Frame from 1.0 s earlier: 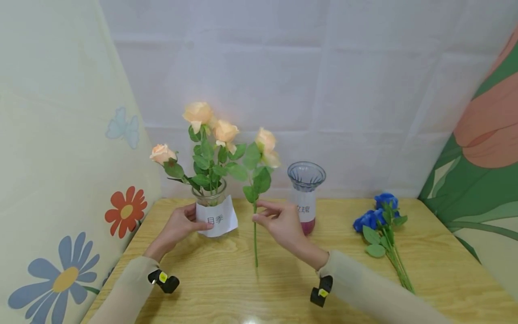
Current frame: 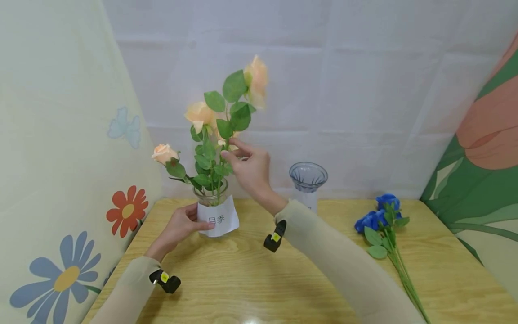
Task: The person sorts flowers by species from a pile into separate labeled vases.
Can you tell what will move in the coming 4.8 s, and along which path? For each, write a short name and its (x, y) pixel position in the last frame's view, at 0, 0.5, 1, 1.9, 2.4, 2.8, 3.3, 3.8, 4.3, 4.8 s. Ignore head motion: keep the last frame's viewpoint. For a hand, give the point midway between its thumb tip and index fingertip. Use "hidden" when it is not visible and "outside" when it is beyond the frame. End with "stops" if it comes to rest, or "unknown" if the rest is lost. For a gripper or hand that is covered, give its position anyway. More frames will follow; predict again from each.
peach rose: (232, 121) (225, 119) (212, 143) (205, 171) stops
left hand: (203, 213) (203, 214) (204, 214) (202, 214) (202, 215) (203, 215) (202, 214) (201, 215) (187, 224) (234, 252)
right hand: (215, 146) (208, 142) (197, 167) (213, 192) (269, 232) (305, 249) (326, 258) (337, 256) (359, 256) (388, 256)

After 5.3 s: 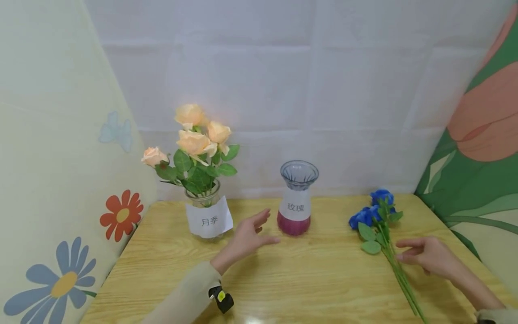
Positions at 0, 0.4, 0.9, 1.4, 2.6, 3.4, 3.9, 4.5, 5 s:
blue rose: (388, 231) (388, 231) (388, 231) (388, 232) (390, 220) (363, 195) (345, 174) (343, 129) (348, 95)
left hand: (266, 222) (275, 205) (286, 199) (285, 202) (287, 207) stops
right hand: (388, 252) (388, 250) (385, 250) (384, 248) (386, 237) (354, 215) (334, 195) (324, 156) (322, 122)

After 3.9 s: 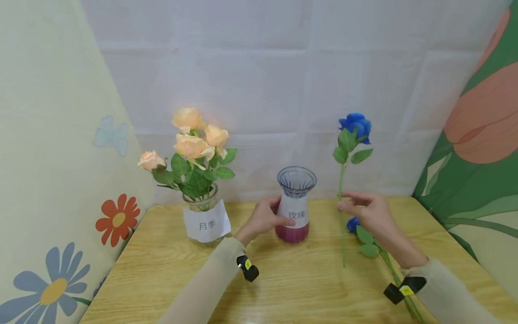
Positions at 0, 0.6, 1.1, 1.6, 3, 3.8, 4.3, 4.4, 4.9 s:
blue rose: (342, 176) (340, 132) (343, 98) (319, 107) (295, 169) stops
right hand: (331, 197) (320, 159) (318, 125) (298, 137) (305, 175) (374, 243) (378, 251) stops

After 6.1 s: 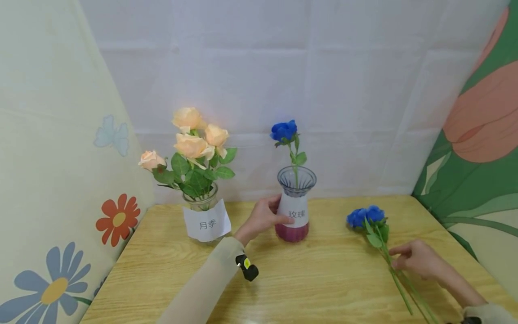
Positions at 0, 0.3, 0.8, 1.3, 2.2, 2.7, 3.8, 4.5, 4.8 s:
blue rose: (387, 253) (388, 249) (377, 240) (356, 226) (345, 158) (352, 120) (298, 158) (287, 182) (287, 182)
right hand: (382, 258) (381, 253) (367, 242) (347, 226) (333, 165) (336, 128) (290, 158) (301, 173) (329, 190)

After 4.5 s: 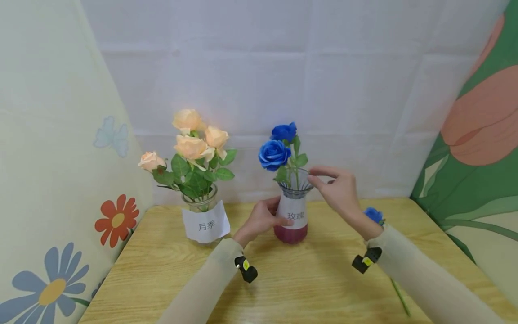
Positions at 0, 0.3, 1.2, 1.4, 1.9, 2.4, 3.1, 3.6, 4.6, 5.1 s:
blue rose: (378, 225) (378, 225) (378, 225) (378, 225) (384, 255) (382, 254) (377, 245) (372, 236) (344, 177) (337, 137)
right hand: (300, 174) (329, 191) (377, 248) (375, 249) (372, 251) (371, 249) (369, 242) (362, 231) (335, 178) (328, 139)

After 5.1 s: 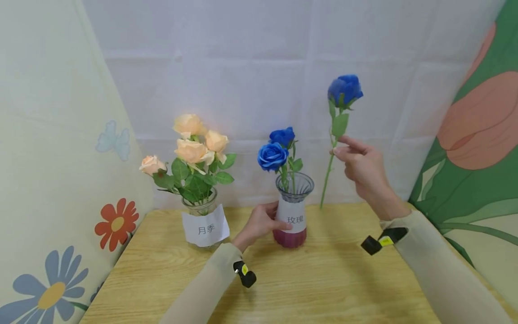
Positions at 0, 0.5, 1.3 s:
blue rose: (334, 140) (320, 133) (303, 167)
right hand: (326, 143) (312, 133) (295, 170)

